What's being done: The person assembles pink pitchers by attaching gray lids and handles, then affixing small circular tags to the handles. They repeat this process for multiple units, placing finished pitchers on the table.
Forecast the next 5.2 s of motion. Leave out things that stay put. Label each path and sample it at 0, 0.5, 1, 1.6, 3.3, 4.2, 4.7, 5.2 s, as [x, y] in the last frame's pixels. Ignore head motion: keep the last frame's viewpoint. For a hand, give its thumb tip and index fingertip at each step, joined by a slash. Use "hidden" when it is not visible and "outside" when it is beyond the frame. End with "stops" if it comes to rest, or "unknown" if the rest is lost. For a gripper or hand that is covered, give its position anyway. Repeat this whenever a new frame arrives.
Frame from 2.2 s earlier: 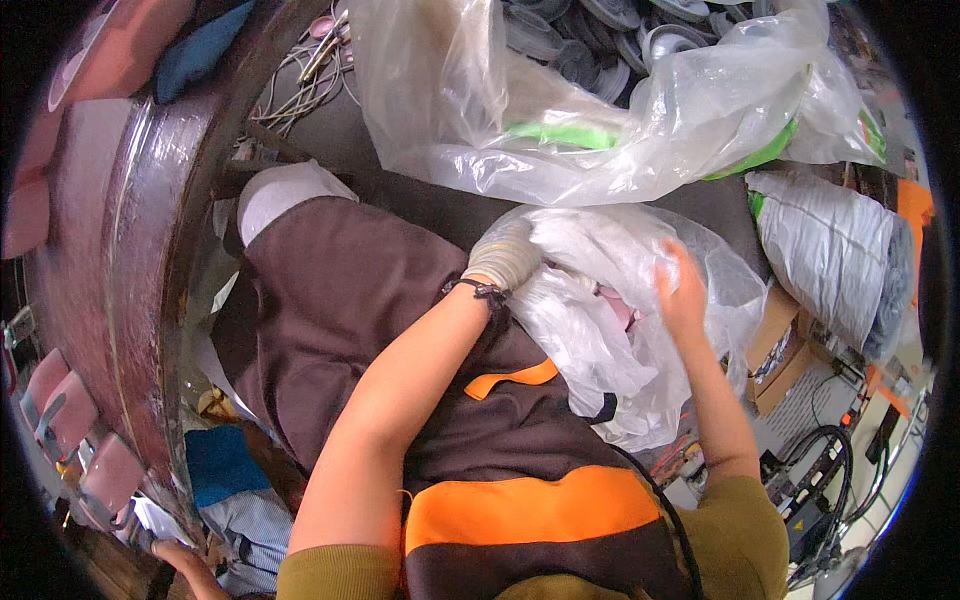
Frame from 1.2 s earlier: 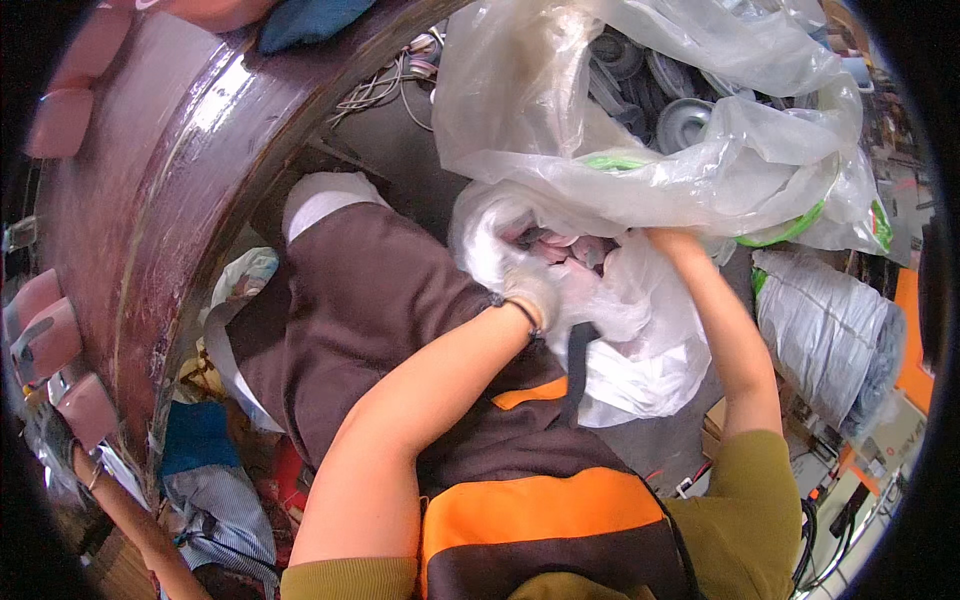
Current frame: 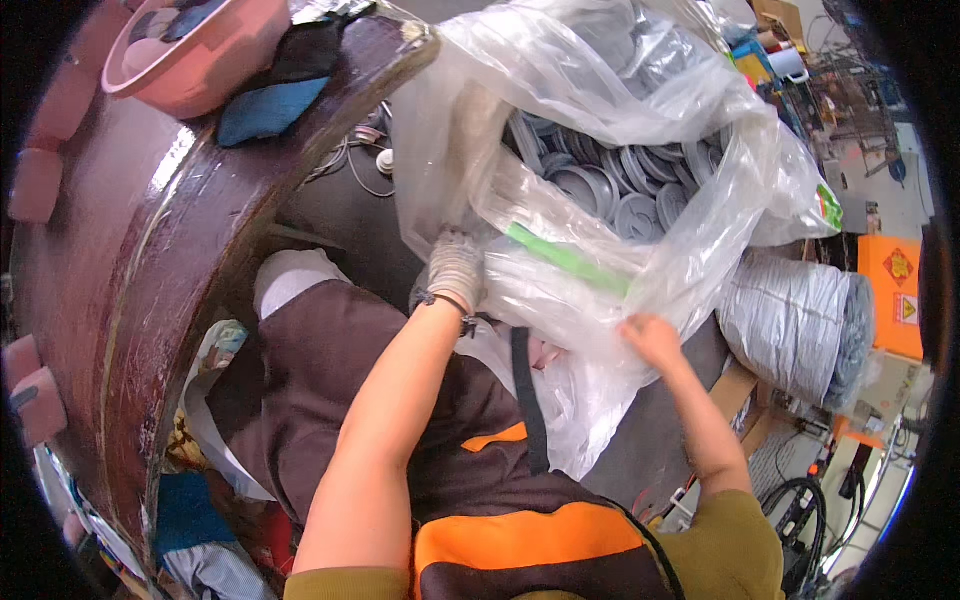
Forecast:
large clear bag of gray discs: [607, 180] [575, 163] [630, 187] [605, 151] stops
pink pitcher with gray handle: hidden hidden hidden hidden [263, 426] [222, 492] [223, 514] [260, 502]
gray round base cap: hidden hidden hidden hidden [638, 167] [252, 383] [273, 452] [285, 472]
left hand: [484, 287]/[479, 246] [455, 255]/[457, 238] [462, 276]/[478, 238] [141, 331]/[118, 310] [242, 458]/[227, 436] [282, 477]/[264, 462] [246, 460]/[245, 449] [307, 491]/[312, 481]
right hand: [630, 318]/[643, 305] [638, 167]/[637, 180] [758, 293]/[768, 288] [369, 321]/[355, 295] [613, 151]/[630, 141] [309, 449]/[276, 414] [342, 510]/[300, 492] [334, 503]/[291, 496]

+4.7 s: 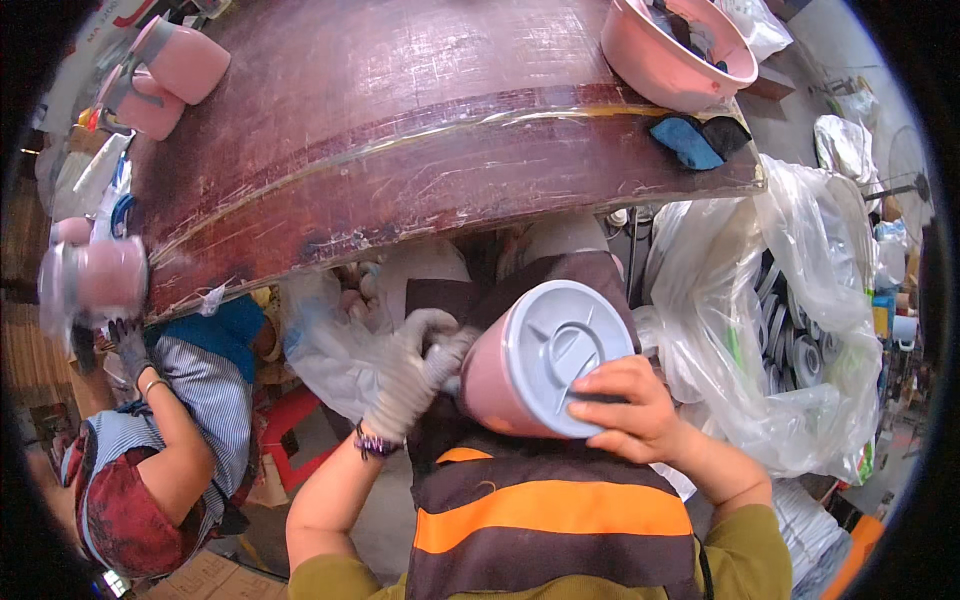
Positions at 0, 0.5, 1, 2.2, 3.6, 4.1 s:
pink pitcher with gray handle: [518, 378] [519, 391] [488, 374] [596, 364] [487, 403] [481, 418]
gray round base cap: [570, 357] [579, 378] [592, 388] hidden hidden hidden
pink lid with gray lever: hidden hidden hidden [690, 341] [575, 363] [533, 445]
left hand: [468, 346]/[460, 336] [453, 411]/[454, 405] [380, 392]/[366, 353] [514, 396]/[516, 359] [504, 299]/[499, 277] [572, 329]/[573, 305]
right hand: [591, 436]/[577, 403] [597, 426]/[578, 400] [585, 366]/[568, 375] [669, 363]/[692, 317] [579, 455]/[565, 321] [542, 479]/[510, 484]

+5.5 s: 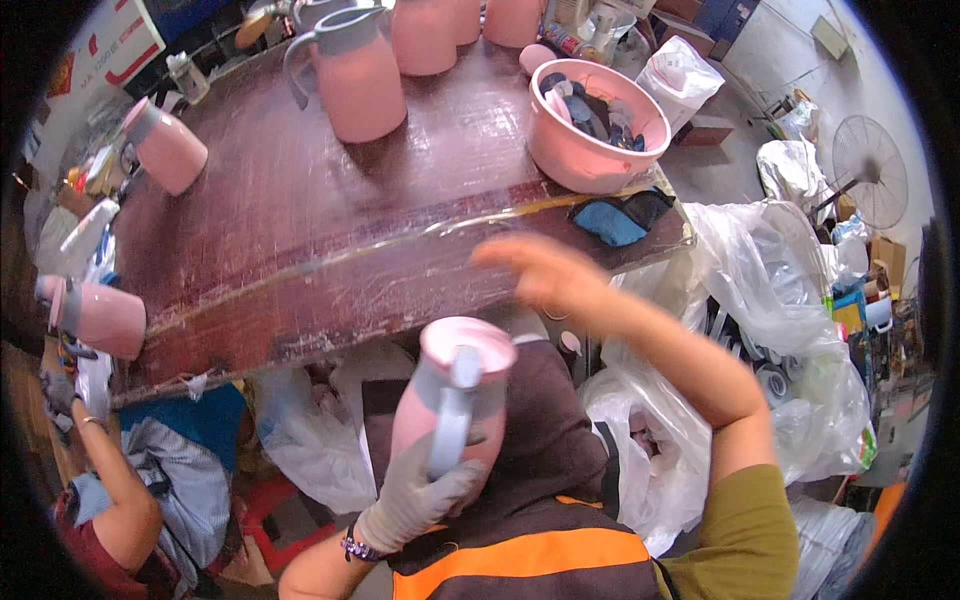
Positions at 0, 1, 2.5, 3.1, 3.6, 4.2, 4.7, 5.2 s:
pink pitcher with gray handle: [453, 420] [446, 387] [449, 394] [423, 411] [430, 397] [428, 401] [443, 399] [436, 402]
pink lid with gray lever: [466, 345] [430, 322] [432, 316] [397, 330] [413, 315] [410, 317] [428, 310] [420, 308]
bunch of round blue and white tags: hidden [626, 145] [640, 107] [449, 188] [467, 175] stops
round tag with gold string: hidden hidden hidden hidden [449, 208] [452, 205] [443, 401] [420, 398]
left hand: [473, 466]/[474, 434] [442, 428]/[436, 406] [440, 419]/[437, 393] [428, 444]/[427, 408] [447, 423]/[446, 391] [427, 415]/[440, 393] [426, 404]/[429, 395] [416, 420]/[409, 400]
right hand: [515, 284]/[490, 250] [612, 173]/[615, 163] [649, 90]/[648, 87] [468, 166]/[476, 143] [461, 225]/[464, 199] [458, 203]/[465, 198] [459, 395]/[462, 388] [450, 418]/[421, 373]

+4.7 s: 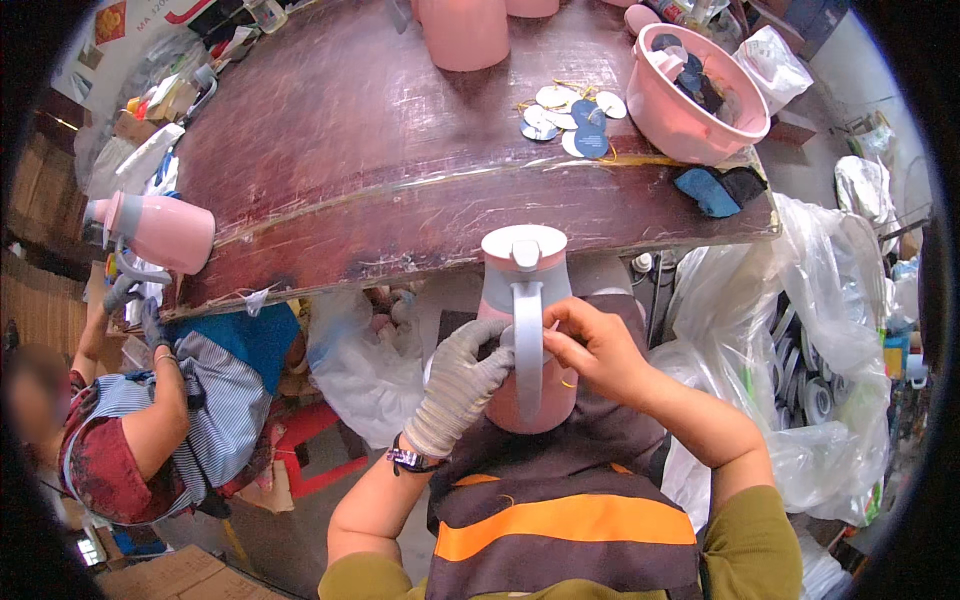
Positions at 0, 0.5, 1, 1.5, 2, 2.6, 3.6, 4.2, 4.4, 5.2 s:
pink pitcher with gray handle: [528, 337] [530, 335] [527, 337] [483, 354] [247, 170] [222, 157] stops
pink lid with gray lever: [523, 243] [525, 235] [530, 238] [486, 247] [180, 137] [170, 119] stops
round tag with gold string: [528, 339] [516, 328] [548, 283] [576, 277] hidden hidden hidden hidden hidden hidden
pink pitcher with gray handle: [465, 27] [465, 27] [465, 27] [465, 27] [465, 27] [447, 13] [451, 279] [547, 319] [543, 324] [498, 324]
gray round base cap: hidden hidden hidden hidden hidden hidden hidden [686, 297] [677, 315] [637, 326]
left hand: [511, 339]/[513, 331] [505, 352]/[503, 329] [468, 322]/[476, 313] [455, 385]/[459, 382] [260, 205]/[263, 208] outside [351, 206]/[393, 198] [448, 315]/[489, 302] [438, 318]/[479, 310] [380, 307]/[410, 274]
right hand: [547, 334]/[549, 328] [543, 355]/[522, 302] [564, 298]/[556, 285] [602, 283]/[594, 280] [588, 321]/[578, 323] [591, 306]/[580, 305] [765, 377]/[773, 375] [674, 371]/[695, 347] [669, 395]/[681, 369] [647, 346]/[645, 302]

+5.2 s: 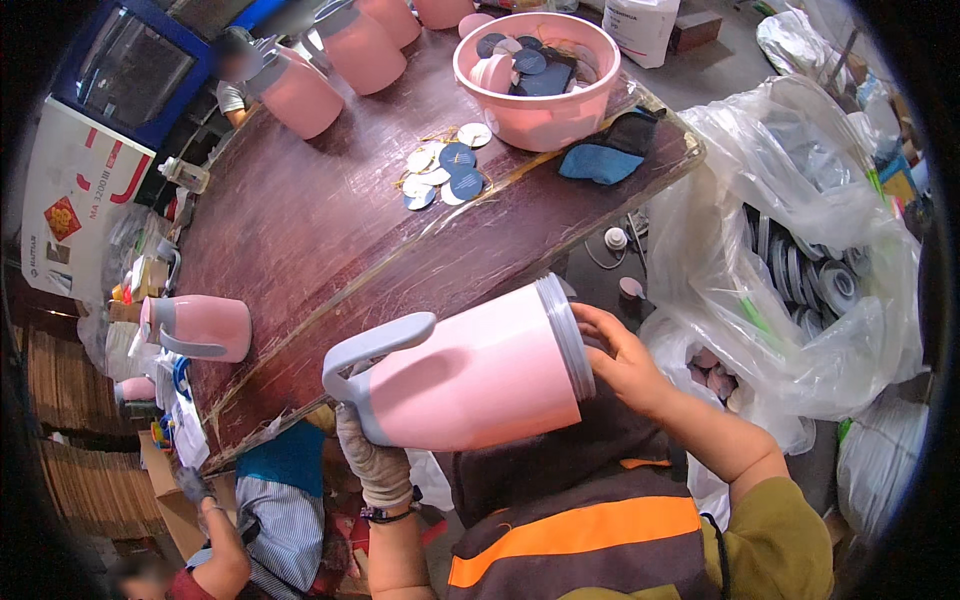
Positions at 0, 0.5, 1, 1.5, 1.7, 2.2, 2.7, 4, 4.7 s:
pink pitcher with gray handle: [468, 375] [480, 380] [484, 397] [488, 390] [476, 427] [496, 398] [504, 405] [491, 421] [491, 422]
gray round base cap: [567, 336] [577, 342] [587, 384] [619, 381] [582, 444] hidden hidden hidden hidden
pink lid with gray lever: hidden hidden hidden hidden hidden hidden hidden [539, 379] [530, 355]
left hand: [338, 409]/[357, 374] [358, 408]/[380, 379] [358, 411]/[378, 384] [392, 430]/[351, 386] [380, 423]/[353, 386] [453, 397]/[440, 378] [452, 419]/[448, 391] [512, 453]/[499, 423] [551, 459]/[531, 440]
right hand: [580, 352]/[570, 308] [588, 373]/[577, 304] [588, 395]/[571, 354] [581, 362]/[563, 364] [635, 350]/[626, 371] [674, 399]/[682, 383] [698, 424]/[698, 410] [534, 418]/[521, 347] [525, 374]/[507, 338]

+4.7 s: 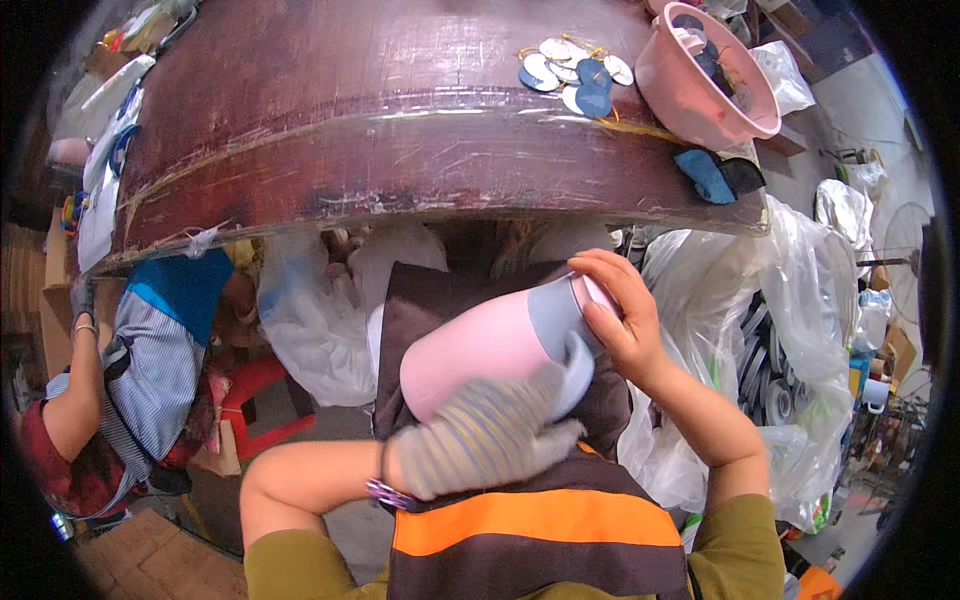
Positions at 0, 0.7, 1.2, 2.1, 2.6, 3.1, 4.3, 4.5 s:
pink pitcher with gray handle: [495, 348] [499, 337] [487, 372] [500, 324] [508, 329] [517, 327] [524, 329] [525, 349]
pink lid with gray lever: [597, 300] [599, 290] [575, 390] [500, 225] [514, 224] [539, 224] [571, 230] [580, 251]
round tag with gold string: [593, 100] [593, 100] [593, 100] [598, 109] [665, 162] [543, 331] [593, 283] [639, 263]
left hand: [573, 422]/[554, 391] [563, 425]/[563, 366] [510, 293]/[519, 276] [470, 302]/[512, 315] [478, 319]/[497, 309] [507, 328]/[508, 308] [542, 327]/[553, 326] [526, 361]/[518, 352]
right hand: [582, 317]/[578, 269] [587, 290]/[585, 251] [549, 463]/[524, 398] [598, 117]/[612, 108] [664, 172]/[665, 162] [541, 336]/[541, 315] [595, 285]/[582, 276] [650, 262]/[641, 257]

